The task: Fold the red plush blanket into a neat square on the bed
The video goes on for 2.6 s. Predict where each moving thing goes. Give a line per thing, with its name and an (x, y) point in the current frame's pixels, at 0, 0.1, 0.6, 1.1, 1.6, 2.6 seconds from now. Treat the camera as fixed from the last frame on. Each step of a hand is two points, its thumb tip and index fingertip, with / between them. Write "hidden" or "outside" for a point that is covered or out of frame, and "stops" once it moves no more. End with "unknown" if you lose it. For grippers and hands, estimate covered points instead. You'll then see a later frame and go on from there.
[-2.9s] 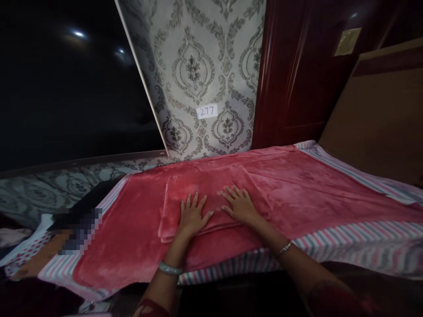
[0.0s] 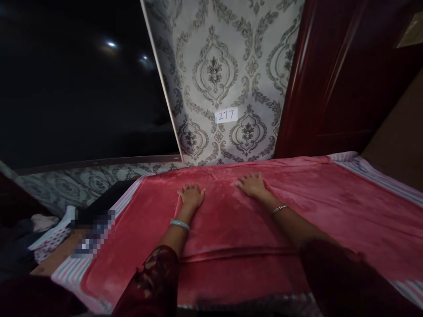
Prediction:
left hand: (204, 191)/(198, 187) (204, 190)/(196, 186) (201, 192)/(194, 187) (202, 191)/(194, 186) (206, 191)/(199, 185) (226, 234)/(222, 216)
right hand: (238, 184)/(241, 181) (240, 185)/(241, 180) (245, 184)/(246, 181) (247, 184)/(249, 179) (264, 197)/(265, 187) (251, 224)/(252, 208)

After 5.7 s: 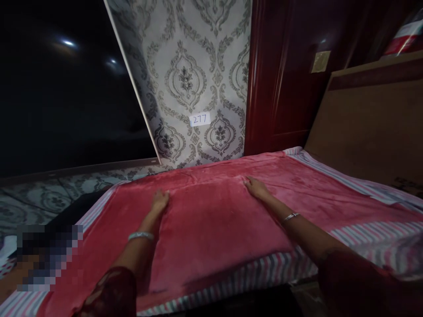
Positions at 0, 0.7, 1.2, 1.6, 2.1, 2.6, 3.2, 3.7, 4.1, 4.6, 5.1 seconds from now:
right hand: (243, 182)/(239, 179) (227, 193)/(225, 185) (229, 191)/(228, 184) (231, 190)/(231, 182) (210, 204)/(205, 193) (230, 189)/(229, 183) (230, 188)/(230, 181) (221, 223)/(217, 209) (221, 229)/(216, 214) (256, 224)/(253, 208) (265, 220)/(261, 206)

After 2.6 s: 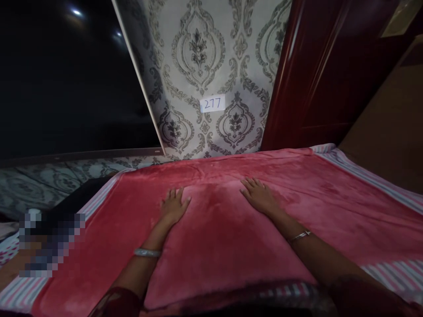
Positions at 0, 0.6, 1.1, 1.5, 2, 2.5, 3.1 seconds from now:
left hand: (191, 198)/(183, 188) (188, 197)/(180, 189) (226, 245)/(219, 216) (231, 255)/(223, 224) (197, 259)/(192, 232) (170, 259)/(171, 237) (215, 199)/(212, 187)
right hand: (241, 190)/(241, 181) (242, 189)/(242, 180) (230, 233)/(226, 214) (229, 239)/(224, 220) (272, 237)/(269, 217) (283, 234)/(279, 215) (223, 197)/(222, 187)

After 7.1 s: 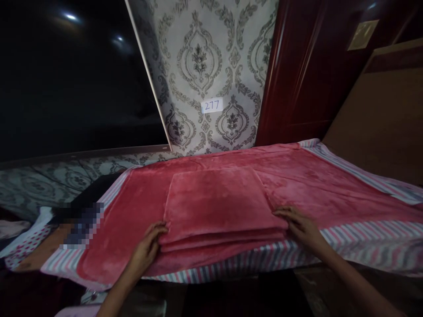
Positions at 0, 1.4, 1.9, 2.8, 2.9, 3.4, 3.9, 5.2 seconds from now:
left hand: (158, 240)/(165, 233) (215, 217)/(208, 198) (214, 216)/(207, 199) (208, 181)/(203, 175) (207, 180)/(203, 175) (204, 177)/(200, 174) (178, 180)/(177, 180) (219, 222)/(218, 205)
right hand: (288, 222)/(275, 215) (243, 208)/(240, 195) (260, 206)/(259, 194) (214, 180)/(214, 175) (215, 179)/(214, 174) (244, 171)/(244, 171) (247, 172)/(245, 172) (224, 217)/(221, 203)

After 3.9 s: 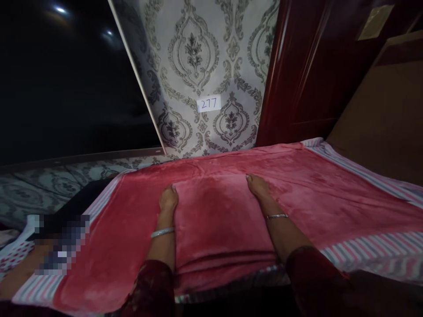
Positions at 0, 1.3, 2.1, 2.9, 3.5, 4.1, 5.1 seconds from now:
left hand: (173, 187)/(172, 186) (219, 237)/(217, 216) (214, 244)/(217, 226) (223, 263)/(232, 242) (216, 218)/(212, 199) (223, 226)/(219, 211) (198, 200)/(192, 183)
right hand: (248, 176)/(246, 176) (225, 231)/(221, 214) (249, 238)/(234, 225) (242, 245)/(233, 230) (223, 201)/(216, 188) (221, 209)/(216, 198) (235, 192)/(234, 177)

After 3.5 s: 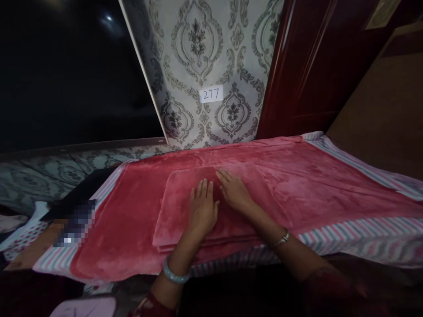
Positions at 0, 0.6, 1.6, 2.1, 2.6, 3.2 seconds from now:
left hand: (215, 202)/(211, 186) (222, 210)/(218, 197) (199, 186)/(193, 172) (201, 191)/(195, 179) (185, 218)/(185, 204) (171, 217)/(166, 208)
right hand: (222, 188)/(215, 176) (220, 195)/(215, 186) (234, 179)/(233, 166) (232, 189)/(231, 178) (257, 224)/(250, 209) (277, 219)/(273, 203)

